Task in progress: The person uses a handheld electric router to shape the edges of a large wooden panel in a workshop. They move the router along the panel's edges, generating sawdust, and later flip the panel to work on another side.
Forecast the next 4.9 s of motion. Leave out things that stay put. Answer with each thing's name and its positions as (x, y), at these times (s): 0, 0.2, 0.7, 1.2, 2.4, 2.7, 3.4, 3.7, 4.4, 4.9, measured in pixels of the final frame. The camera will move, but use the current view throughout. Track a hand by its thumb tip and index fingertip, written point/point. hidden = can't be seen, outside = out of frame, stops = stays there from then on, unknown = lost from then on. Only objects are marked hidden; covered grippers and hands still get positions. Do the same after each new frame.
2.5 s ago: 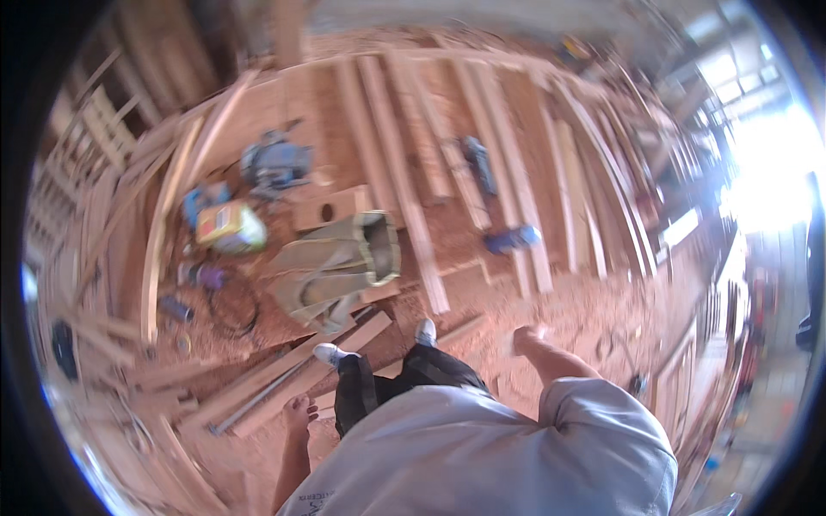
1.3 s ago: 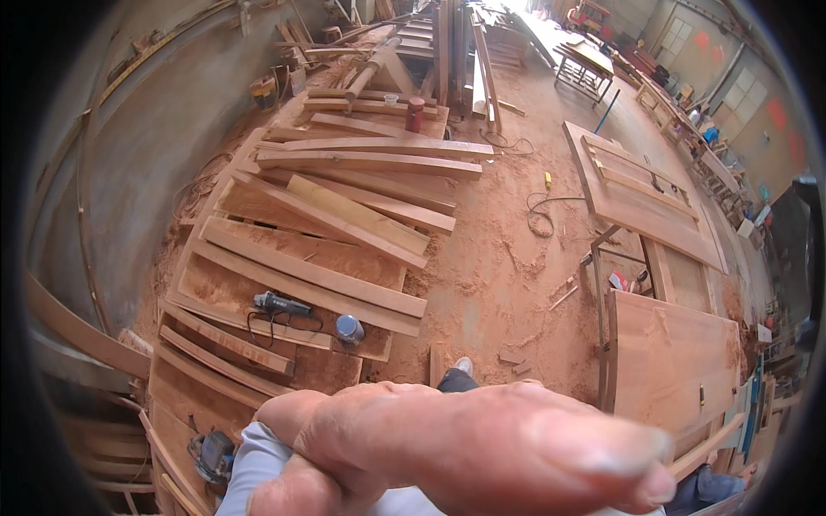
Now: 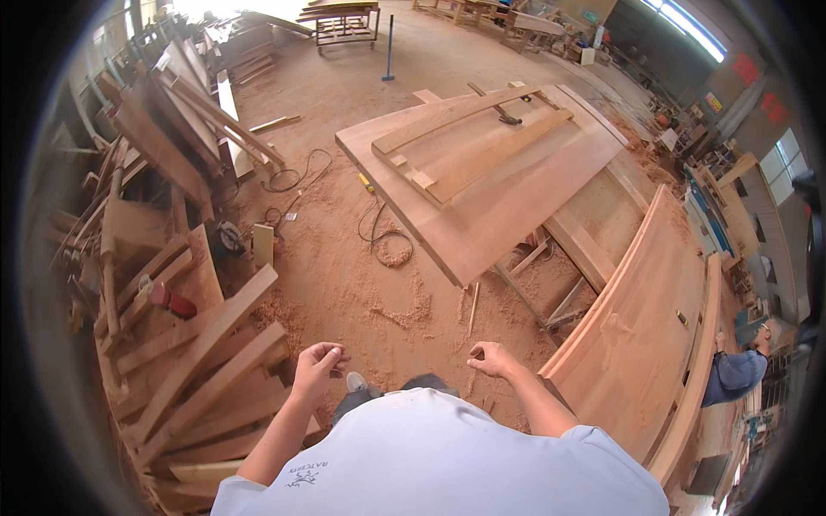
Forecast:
left hand: (337, 349)/(343, 350) (321, 266)/(326, 270) (297, 191)/(296, 194) (310, 109)/(310, 112) (311, 44)/(312, 45) (334, 45)/(333, 45) (422, 16)/(420, 18) (438, 19)/(436, 20) (505, 29)/(504, 29) (513, 35)/(512, 35)
right hand: (468, 362)/(472, 353) (447, 293)/(452, 287) (394, 129)/(395, 129) (379, 79)/(384, 80) (366, 31)/(371, 32) (389, 26)/(394, 28) (431, 22)/(434, 25) (458, 18)/(460, 21) (501, 20)/(503, 23) (526, 35)/(528, 38)

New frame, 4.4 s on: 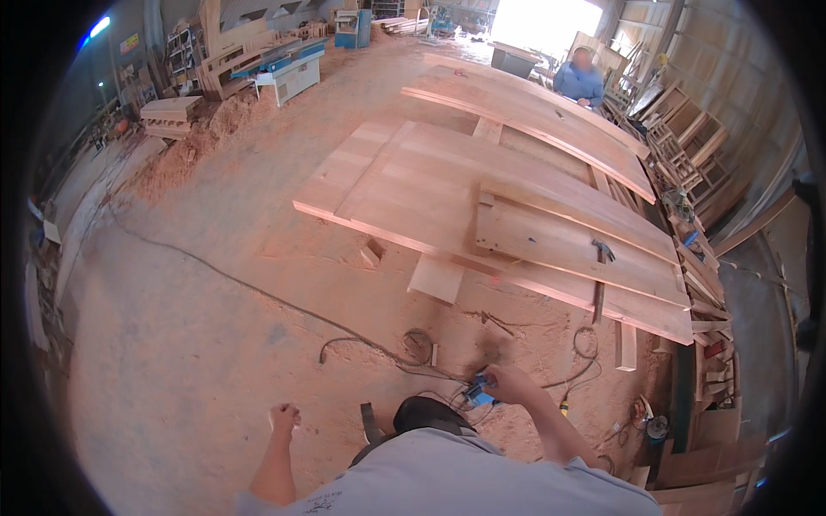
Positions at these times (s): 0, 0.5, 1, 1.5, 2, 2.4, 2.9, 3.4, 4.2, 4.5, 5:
left hand: (293, 407)/(296, 408) (302, 371)/(302, 374) (297, 264)/(296, 267) (332, 144)/(330, 136) (326, 141)/(322, 144) (302, 158)/(295, 149) (354, 150)/(353, 142) stops
right hand: (482, 390)/(485, 377) (434, 295)/(438, 289) (428, 246)/(434, 243) (409, 222)/(416, 220) (405, 217)/(417, 221) (421, 219)/(433, 224) (420, 197)/(435, 194) (412, 208)/(430, 203) stops

